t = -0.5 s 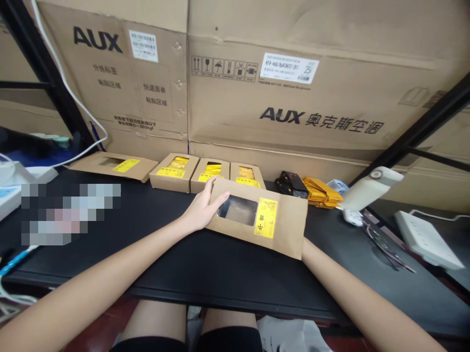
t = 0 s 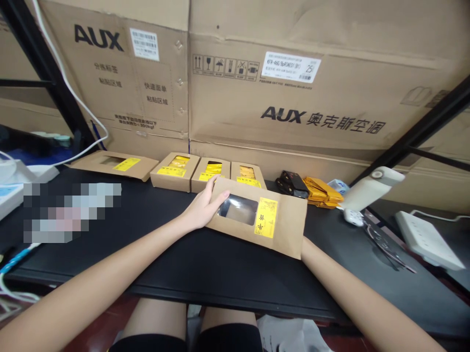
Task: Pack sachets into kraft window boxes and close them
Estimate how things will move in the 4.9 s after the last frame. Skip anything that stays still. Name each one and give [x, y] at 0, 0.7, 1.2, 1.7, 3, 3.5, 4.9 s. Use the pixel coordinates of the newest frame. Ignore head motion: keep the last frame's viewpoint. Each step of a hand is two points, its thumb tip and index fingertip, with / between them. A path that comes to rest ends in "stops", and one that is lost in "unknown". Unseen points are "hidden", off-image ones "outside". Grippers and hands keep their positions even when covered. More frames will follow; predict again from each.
kraft window box with yellow label: [256, 216] [254, 217] [255, 217] [255, 217] [249, 206] [251, 215] [251, 207]

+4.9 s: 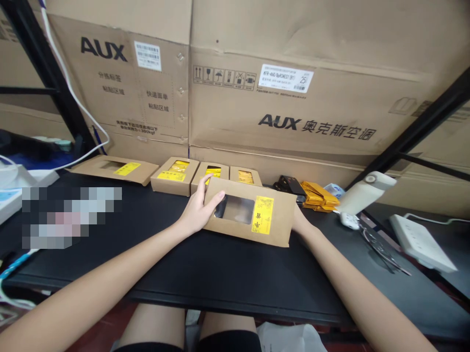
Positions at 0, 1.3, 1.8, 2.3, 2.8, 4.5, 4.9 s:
kraft window box with yellow label: [249, 211] [239, 196] [240, 191] [245, 205] [244, 205] [247, 213] [246, 206]
bunch of black sachets: [295, 189] [290, 194] [292, 206] [293, 210] hidden hidden hidden
left hand: [222, 193]/[213, 175] [212, 182]/[202, 171] [208, 179]/[201, 170] [216, 187]/[207, 175] [217, 188]/[209, 178] [221, 192]/[215, 182] [218, 188]/[211, 178]
right hand: [270, 205]/[266, 207] [294, 185]/[282, 184] [287, 197]/[273, 193] [288, 205]/[274, 201] [280, 214]/[272, 201] [277, 215]/[270, 203] unknown

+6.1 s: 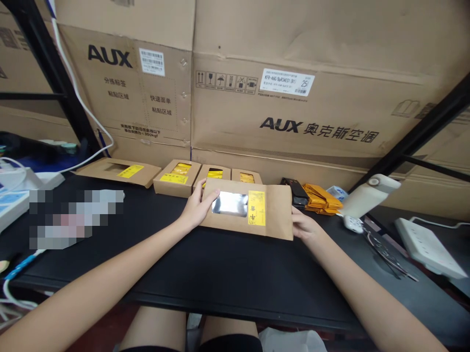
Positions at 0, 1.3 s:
right hand: [281, 220]/[275, 204] [274, 209]/[268, 208]

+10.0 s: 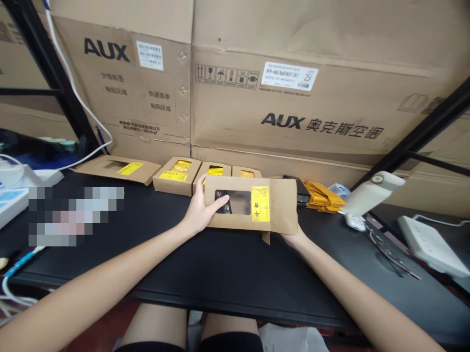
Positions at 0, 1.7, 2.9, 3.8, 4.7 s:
kraft window box with yellow label: [249, 204] [249, 208] [252, 218] [250, 223] [253, 229]
bunch of black sachets: [223, 201] hidden hidden [227, 210] [228, 214]
bunch of black sachets: [301, 191] [301, 191] [301, 191] [290, 188] [293, 189]
left hand: [227, 196]/[210, 175] [230, 197]/[218, 182] [233, 203]/[222, 184] [233, 206]/[225, 188] [235, 209]/[228, 191]
right hand: [269, 213]/[268, 206] [277, 198]/[275, 190] [281, 207]/[274, 204] [288, 193]/[287, 190] [292, 195]/[292, 189]

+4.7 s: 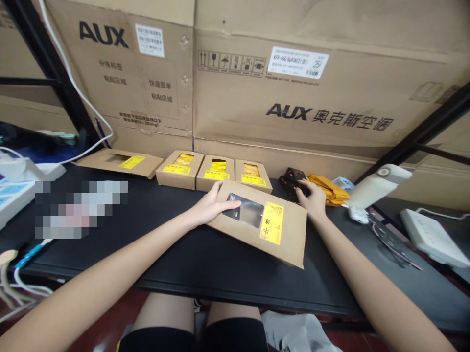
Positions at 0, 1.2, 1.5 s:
kraft window box with yellow label: [258, 221] [258, 219] [252, 209]
bunch of black sachets: [298, 182] [313, 181] [309, 184]
left hand: [241, 202]/[232, 184] [240, 200]/[231, 183] [236, 194]/[223, 178]
right hand: [296, 188]/[296, 182] [329, 178]/[329, 180] [337, 174]/[337, 180]

